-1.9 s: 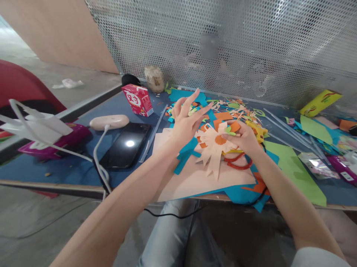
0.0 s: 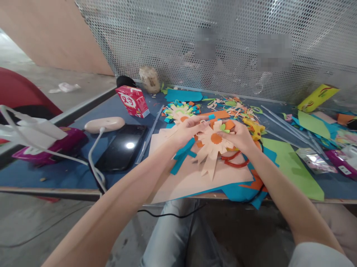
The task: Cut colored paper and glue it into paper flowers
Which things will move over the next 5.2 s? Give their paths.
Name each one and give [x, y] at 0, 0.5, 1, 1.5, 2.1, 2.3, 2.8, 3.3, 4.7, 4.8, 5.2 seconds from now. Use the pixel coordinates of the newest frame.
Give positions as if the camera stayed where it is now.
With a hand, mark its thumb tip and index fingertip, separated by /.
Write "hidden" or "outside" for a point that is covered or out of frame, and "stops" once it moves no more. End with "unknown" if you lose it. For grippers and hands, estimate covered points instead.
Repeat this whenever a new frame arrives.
peach and orange paper flower: [215, 141] [213, 143] [212, 142] [213, 140] [213, 141] [215, 138] [240, 114] [237, 114] [205, 113] [204, 113] [201, 112]
short blue paper strip: [211, 117] [210, 118] [212, 117] [213, 115] [204, 109] [193, 108] [207, 126] [206, 143] stops
left hand: [208, 124]/[209, 120] [211, 119]/[208, 121] [211, 117]/[208, 118] [215, 122]/[210, 113] [205, 114]/[200, 103] [199, 116]/[195, 105] [208, 138]/[210, 119] [211, 127]/[211, 128] [204, 119]/[199, 115] [204, 119]/[199, 115] [201, 118]/[196, 114]
right hand: [216, 134]/[220, 127] [213, 136]/[216, 126] [214, 135]/[215, 125] [214, 132]/[217, 122] [216, 133]/[219, 127] [223, 128]/[225, 123] [253, 110]/[257, 109] [259, 109]/[252, 108] [239, 124]/[229, 129] [241, 123]/[231, 127] [249, 128]/[262, 126]

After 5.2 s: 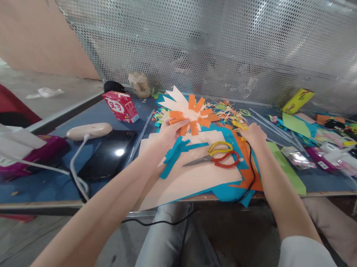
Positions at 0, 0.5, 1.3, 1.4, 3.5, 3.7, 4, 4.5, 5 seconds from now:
peach and orange paper flower: [191, 116] [190, 116] hidden hidden [194, 138] [194, 138] [194, 138] [194, 134] [194, 129]
yellow hot glue gun: [240, 125] [247, 117] [254, 105] [251, 105] [272, 97] [266, 96] [257, 99] [257, 101] [252, 103]
right hand: [238, 130]/[251, 128] [247, 125]/[248, 128] [251, 116]/[255, 114] [248, 117]/[252, 115] [267, 107]/[268, 112] [260, 107]/[263, 109] [252, 110]/[256, 110] [250, 113]/[256, 112] [247, 114]/[254, 112]

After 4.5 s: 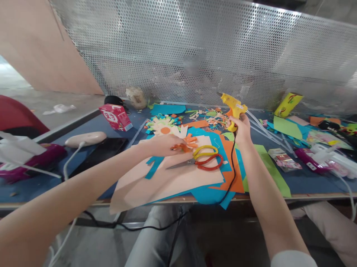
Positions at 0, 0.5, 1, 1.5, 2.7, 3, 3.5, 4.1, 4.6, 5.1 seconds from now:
yellow hot glue gun: [234, 105] [230, 107] [227, 108] [225, 110] [222, 111] [205, 121] [199, 127] [199, 127] [200, 127] [201, 126]
long blue paper strip: [155, 167] [155, 167] [155, 167] [150, 166] [163, 111] [160, 115] stops
right hand: [229, 117]/[237, 116] [227, 118]/[235, 115] [225, 119]/[234, 116] [222, 120]/[232, 117] [219, 122]/[221, 121] [203, 131]/[206, 133] [199, 136]/[200, 131] [199, 137]/[200, 133] [199, 136]/[202, 133] [201, 135]/[204, 131]

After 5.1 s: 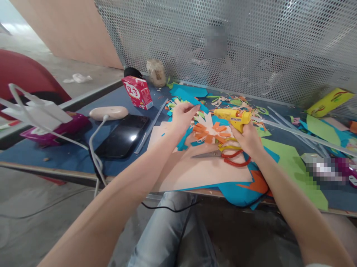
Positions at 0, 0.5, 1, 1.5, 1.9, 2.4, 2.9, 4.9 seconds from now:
peach and orange paper flower: [210, 131] [210, 131] [210, 131] [210, 131] [210, 131] [210, 131] [210, 131] [212, 103]
yellow hot glue gun: [233, 116] [236, 117] [238, 117] [251, 115] [265, 117] [263, 131] [261, 137] [261, 137]
long blue paper strip: [192, 99] [191, 100] [185, 99] [195, 105] [196, 96] [213, 105] [210, 114] [271, 100]
left hand: [199, 105]/[197, 112] [198, 106]/[196, 112] [197, 104]/[195, 109] [203, 108]/[201, 113] [208, 103]/[202, 107] [231, 109]/[223, 113] [223, 112]/[221, 107] [203, 100]/[203, 99]
right hand: [230, 126]/[233, 122] [231, 127]/[231, 124] [229, 127]/[232, 121] [232, 126]/[233, 121] [243, 123]/[243, 123] [238, 132]/[242, 137] [254, 124]/[253, 128] [272, 98]/[271, 101]

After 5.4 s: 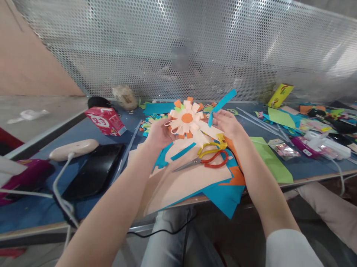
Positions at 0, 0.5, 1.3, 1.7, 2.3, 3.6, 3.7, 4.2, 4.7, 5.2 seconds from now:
peach and orange paper flower: [187, 119] [189, 124] [198, 133] [197, 132] [195, 130] [196, 131] [196, 131] [192, 123] stops
long blue paper strip: [222, 102] [216, 106] [222, 105] [222, 107] [219, 110] [221, 100] [220, 103] [216, 126] [219, 132] [215, 133]
left hand: [174, 119]/[175, 121] [186, 125]/[181, 121] [194, 131]/[190, 127] [193, 129]/[190, 127] [191, 127]/[189, 125] [192, 128]/[190, 126] [191, 127]/[190, 126] [189, 125]/[188, 124] [185, 125]/[189, 122] [189, 127]/[191, 125]
right hand: [213, 113]/[214, 114] [207, 119]/[210, 119] [219, 105]/[221, 105] [217, 107]/[218, 108] [213, 112]/[213, 111] [210, 111]/[211, 114] [209, 112]/[211, 114] [208, 119]/[207, 112] [211, 122]/[206, 121] [210, 125]/[203, 123]

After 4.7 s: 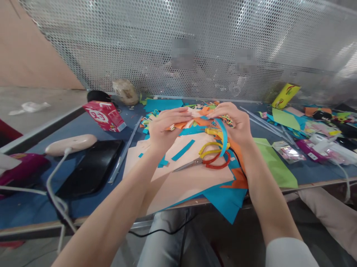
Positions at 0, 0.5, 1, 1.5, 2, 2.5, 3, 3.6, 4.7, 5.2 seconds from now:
peach and orange paper flower: [195, 119] [196, 119] [196, 122] [197, 128] [198, 117] [196, 116] [193, 122] [194, 120] [198, 121] [200, 120]
long blue paper strip: [223, 132] [219, 133] [229, 133] [230, 98] [227, 132] [226, 131] [207, 111] [193, 88] [194, 141] [194, 144]
left hand: [188, 123]/[192, 121] [191, 125]/[194, 124] [190, 124]/[192, 120] [193, 126]/[191, 124] [189, 125]/[193, 121] [188, 124]/[191, 121] [188, 119]/[185, 117] [194, 125]/[187, 113] [195, 130]/[191, 127] [196, 131]/[196, 126]
right hand: [216, 121]/[210, 121] [214, 125]/[207, 122] [214, 121]/[210, 122] [216, 109]/[218, 119] [208, 119]/[207, 117] [207, 121]/[206, 116] [203, 122]/[206, 116] [203, 121]/[208, 118] [207, 122]/[205, 126] [209, 121]/[204, 125]

